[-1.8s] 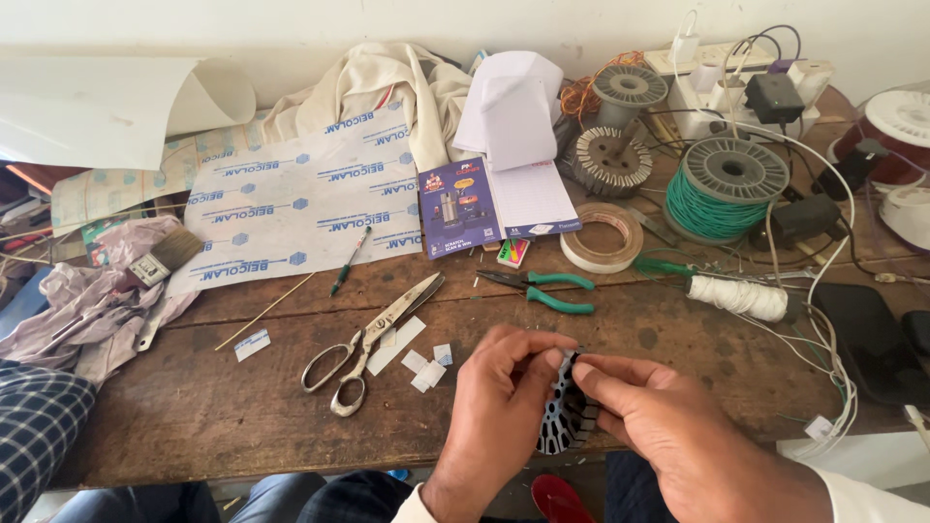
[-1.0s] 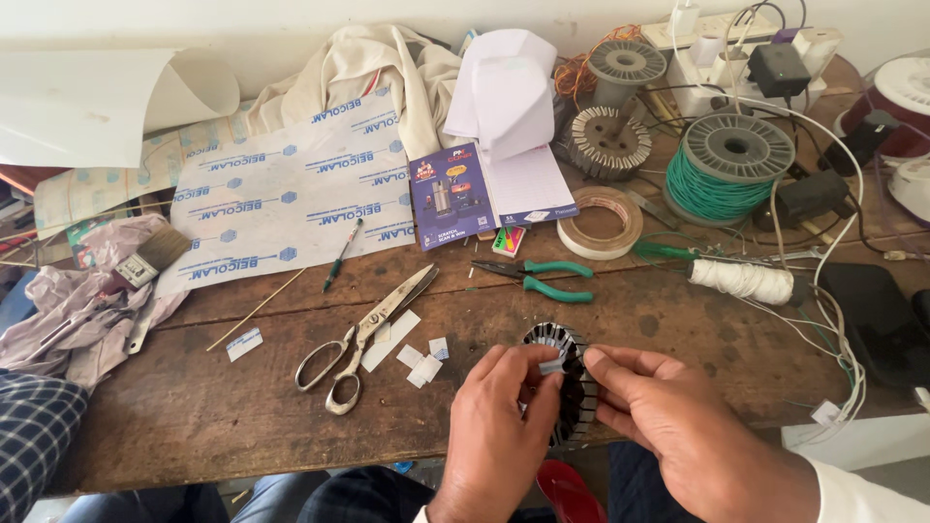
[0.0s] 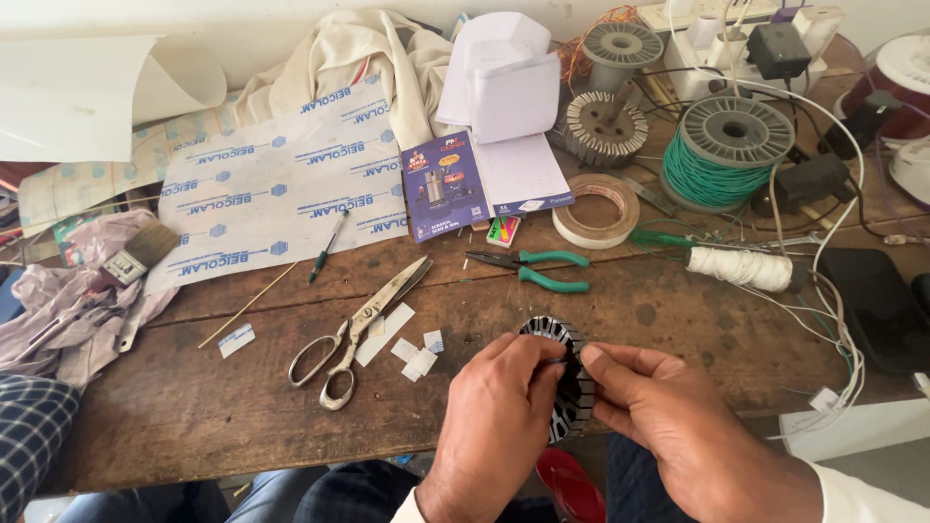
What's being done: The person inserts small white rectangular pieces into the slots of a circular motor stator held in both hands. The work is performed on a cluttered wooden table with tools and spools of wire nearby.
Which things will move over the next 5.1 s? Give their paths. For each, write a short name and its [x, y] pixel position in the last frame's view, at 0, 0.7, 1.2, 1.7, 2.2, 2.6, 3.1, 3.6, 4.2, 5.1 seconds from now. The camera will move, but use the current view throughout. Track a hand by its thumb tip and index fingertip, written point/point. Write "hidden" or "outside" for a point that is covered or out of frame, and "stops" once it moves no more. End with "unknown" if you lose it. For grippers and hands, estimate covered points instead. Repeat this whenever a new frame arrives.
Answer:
small white paper piece: [413, 370] [413, 370] [413, 370] [413, 370] [413, 370] [413, 370] [414, 369] [489, 422] [563, 353] [549, 355]
left hand: [554, 369]/[553, 353] [554, 369]/[550, 361] [554, 365]/[548, 358] [553, 365]/[547, 358] [554, 368]/[546, 360] [535, 360]/[535, 342] [444, 406]/[423, 359] [497, 447]/[482, 410] [567, 377]/[568, 332] [551, 369]/[551, 345]
right hand: [595, 350]/[578, 362] [593, 357]/[577, 374] [593, 361]/[572, 372] [594, 361]/[575, 372] [596, 361]/[576, 370] [594, 358]/[570, 371] [576, 349]/[576, 358] [582, 362]/[578, 359] [576, 344]/[572, 353] [591, 344]/[574, 355]

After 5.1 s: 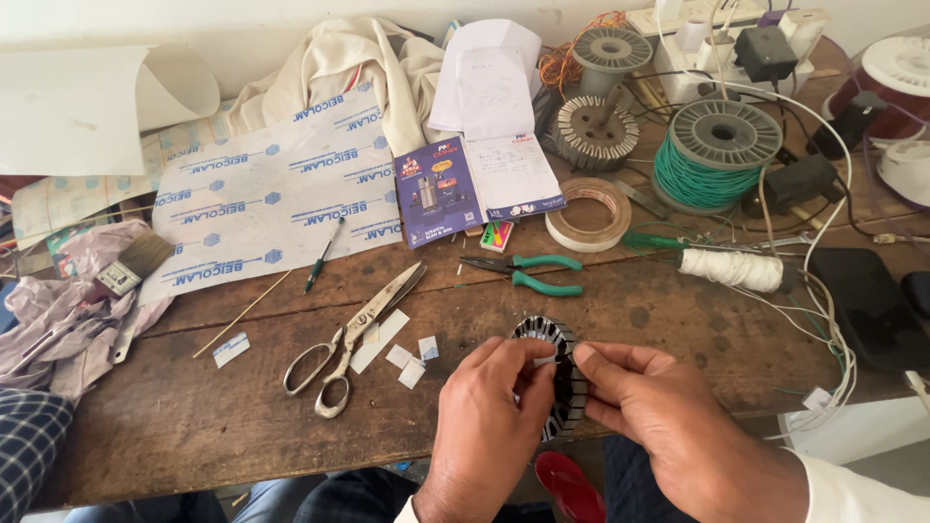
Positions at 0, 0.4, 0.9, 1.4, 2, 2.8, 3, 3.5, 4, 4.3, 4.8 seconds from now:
small white paper piece: [411, 375] [411, 375] [411, 375] [411, 375] [411, 375] [411, 375] [413, 374] [465, 434] [548, 366] [561, 362] [546, 366]
left hand: [546, 373]/[546, 349] [553, 372]/[548, 354] [550, 371]/[551, 353] [550, 369]/[543, 362] [550, 365]/[545, 361] [405, 394]/[403, 370] [436, 411]/[413, 372] [465, 454]/[461, 442] [546, 378]/[552, 338] [558, 388]/[558, 336] [548, 383]/[543, 356]
right hand: [586, 348]/[569, 359] [587, 349]/[571, 362] [589, 350]/[571, 365] [592, 362]/[570, 372] [592, 362]/[571, 373] [594, 350]/[571, 372] [589, 344]/[575, 360] [568, 361]/[578, 352] [566, 360]/[561, 367] [569, 355]/[563, 360] [585, 351]/[573, 360]

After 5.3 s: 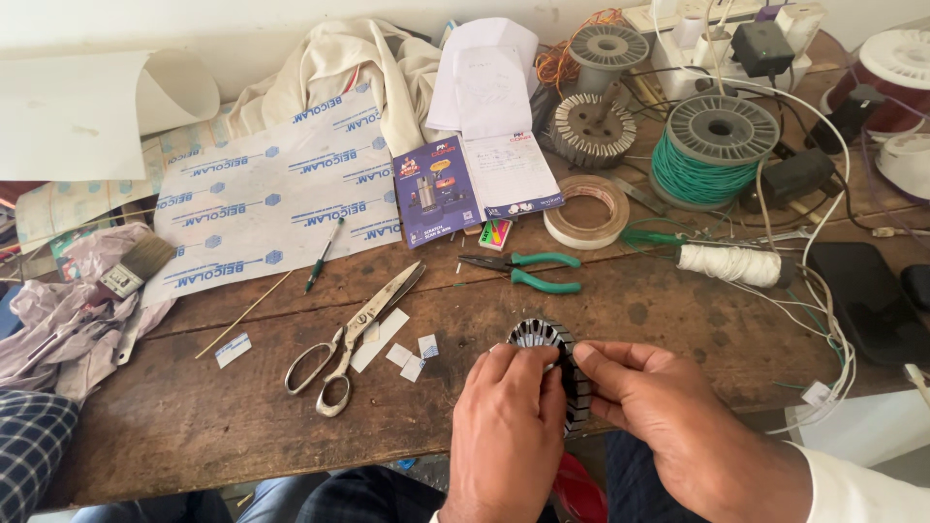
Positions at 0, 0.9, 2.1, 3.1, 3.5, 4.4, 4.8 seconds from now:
small white paper piece: [413, 369] [413, 369] [413, 369] [460, 412] [486, 397] [541, 362] [543, 362]
left hand: [553, 375]/[549, 354] [547, 369]/[546, 363] [551, 366]/[546, 361] [483, 448]/[454, 418] [479, 409]/[474, 385] [543, 379]/[538, 350] [546, 371]/[539, 355]

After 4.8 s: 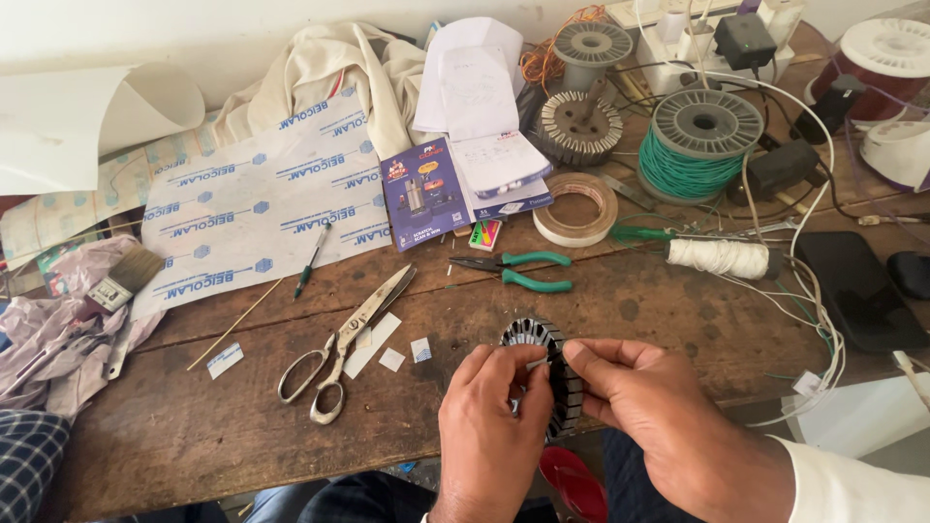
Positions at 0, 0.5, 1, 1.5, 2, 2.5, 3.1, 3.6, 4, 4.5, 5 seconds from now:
small white paper piece with blue print: [420, 350] [420, 350] [420, 350] [420, 350] [420, 350] [420, 350] [420, 350] [420, 350] [420, 350] [472, 401] [508, 368]
left hand: [540, 372]/[533, 356] [541, 375]/[535, 357] [542, 377]/[536, 359] [545, 369]/[540, 357] [539, 370]/[533, 363] [539, 370]/[534, 363] [540, 367]/[534, 361] [536, 365]/[534, 353] [398, 380]/[399, 361] [500, 458]/[473, 403] [504, 373]/[501, 335]

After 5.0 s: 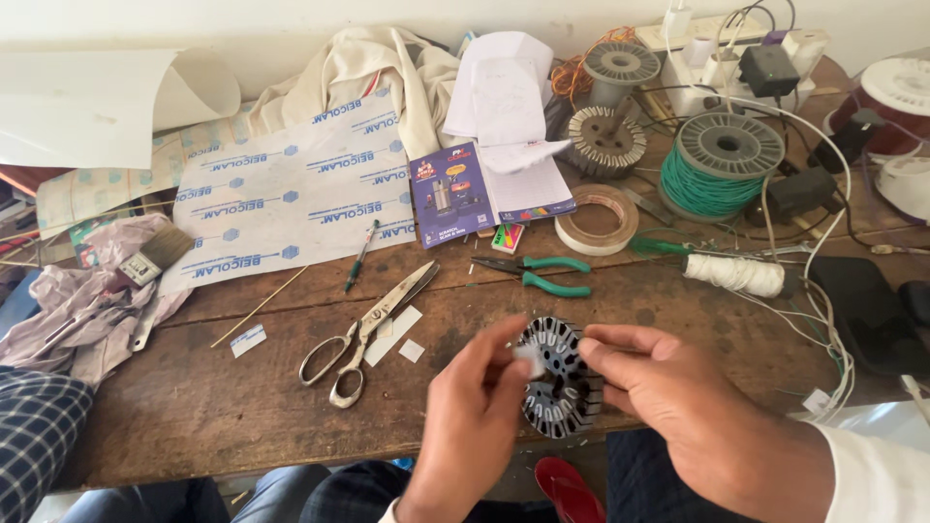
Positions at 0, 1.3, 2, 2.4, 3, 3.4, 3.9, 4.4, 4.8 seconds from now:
small white paper piece with blue print: [527, 362] [559, 362] [567, 358] hidden hidden hidden hidden hidden hidden
small white paper piece: [411, 350] [411, 350] [411, 350] [411, 350] [411, 350] [411, 350] [411, 350] [489, 429] [562, 350]
left hand: [520, 368]/[519, 331] [561, 377]/[555, 358] [561, 373]/[561, 351] [557, 368]/[554, 358] [561, 367]/[557, 360] [553, 368]/[553, 356] [402, 368]/[395, 335] [482, 439]/[488, 425] [550, 360]/[550, 319]
right hand: [587, 344]/[581, 344] [591, 349]/[583, 366] [594, 352]/[582, 364] [594, 354]/[572, 369] [598, 360]/[575, 373] [598, 359]/[574, 372] [601, 348]/[582, 361] [591, 355]/[594, 358] [589, 349]/[583, 352]

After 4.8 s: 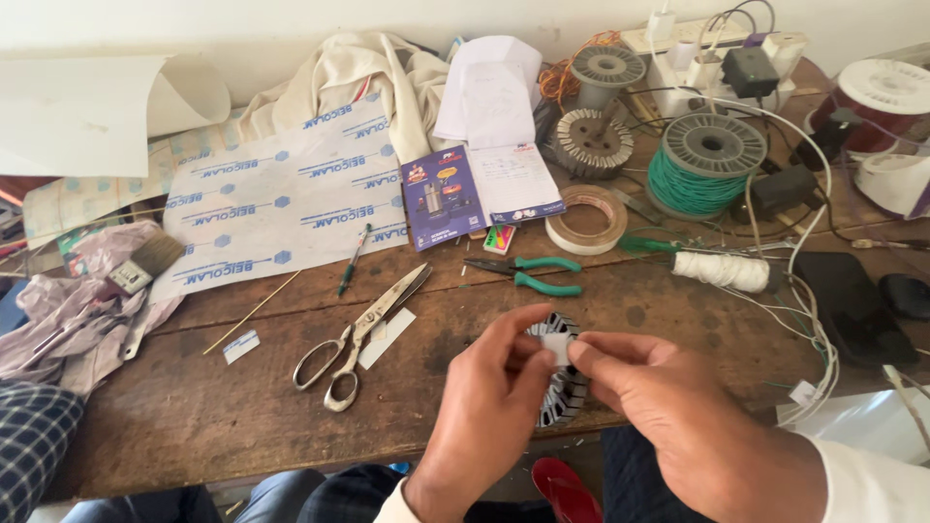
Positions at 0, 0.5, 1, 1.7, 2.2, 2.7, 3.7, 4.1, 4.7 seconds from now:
circular slotted motor stator: [555, 372] [549, 367] [549, 363] [551, 365] [548, 364] [548, 365] [552, 371] [507, 393] [509, 432]
left hand: [543, 359]/[543, 319] [546, 356]/[545, 319] [545, 356]/[546, 333] [550, 354]/[551, 333] [540, 349]/[539, 329] [547, 350]/[543, 340] [582, 439]/[565, 305] [564, 458]/[478, 348] [470, 486]/[466, 343]
right hand: [582, 348]/[576, 351] [583, 337]/[578, 340] [584, 345]/[569, 350] [581, 345]/[567, 355] [584, 345]/[566, 358] [587, 344]/[567, 361] [614, 354]/[592, 367] [560, 329]/[563, 345] [577, 351]/[588, 387]

